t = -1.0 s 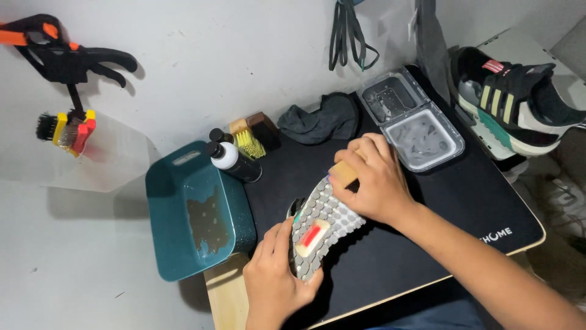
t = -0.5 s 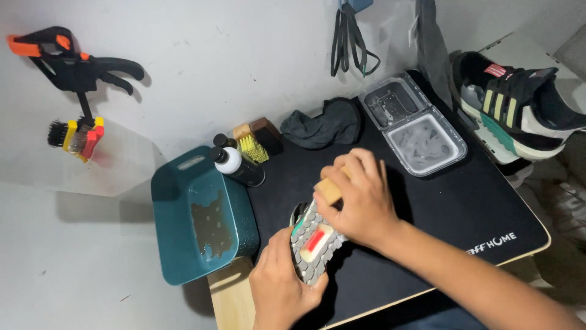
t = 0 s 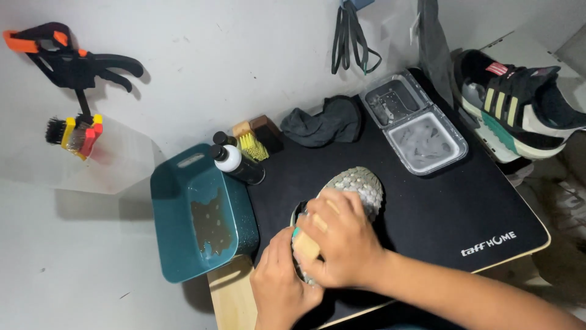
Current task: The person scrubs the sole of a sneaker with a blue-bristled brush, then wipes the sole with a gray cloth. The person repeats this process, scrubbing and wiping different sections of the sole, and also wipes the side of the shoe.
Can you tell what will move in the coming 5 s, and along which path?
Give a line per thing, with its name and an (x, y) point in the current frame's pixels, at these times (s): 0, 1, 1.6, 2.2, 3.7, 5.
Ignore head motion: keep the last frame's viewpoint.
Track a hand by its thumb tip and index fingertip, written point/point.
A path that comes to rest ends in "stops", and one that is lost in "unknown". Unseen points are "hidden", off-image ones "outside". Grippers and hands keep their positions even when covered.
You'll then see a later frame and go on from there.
sneaker with gray knobbed sole: (337, 220) (326, 227) (335, 220) (344, 224) (359, 260) (353, 260)
wooden brush with blue bristles: (314, 234) (347, 185) (324, 237) (426, 193) (420, 231) (391, 221)
left hand: (310, 269)/(293, 229) (322, 268)/(291, 231) (321, 267)/(292, 230) (326, 272)/(292, 239) (368, 295)/(345, 229) (349, 298)/(316, 254)
right hand: (302, 250)/(302, 222) (330, 195)/(334, 179) (307, 253)/(307, 229) (461, 182)/(427, 177) (400, 230)/(409, 215) (371, 224)/(385, 206)

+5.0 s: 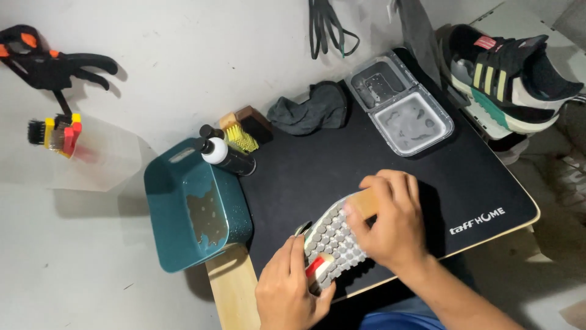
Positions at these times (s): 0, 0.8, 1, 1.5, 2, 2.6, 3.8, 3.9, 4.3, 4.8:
sneaker with gray knobbed sole: (337, 242) (338, 239) (345, 226) (335, 240) (337, 237) (340, 228) (337, 233) stops
wooden brush with blue bristles: (369, 202) (363, 189) (324, 245) (358, 204) (366, 186) (328, 251) (344, 265) (359, 248) (356, 256) (380, 216)
left hand: (334, 278)/(300, 237) (336, 275)/(302, 238) (322, 277)/(301, 239) (333, 273)/(300, 235) (336, 268)/(299, 234) (326, 269)/(300, 236) (326, 272)/(300, 235) (335, 269)/(300, 237) (339, 272)/(300, 236) (333, 270)/(302, 234)
right hand: (349, 205)/(364, 187) (343, 195)/(353, 180) (304, 269)/(307, 237) (338, 210)/(343, 189) (346, 189)/(355, 177) (309, 277)/(309, 247) (328, 291)/(329, 263) (344, 270)/(344, 243) (338, 284)/(338, 256) (356, 227)/(364, 208)

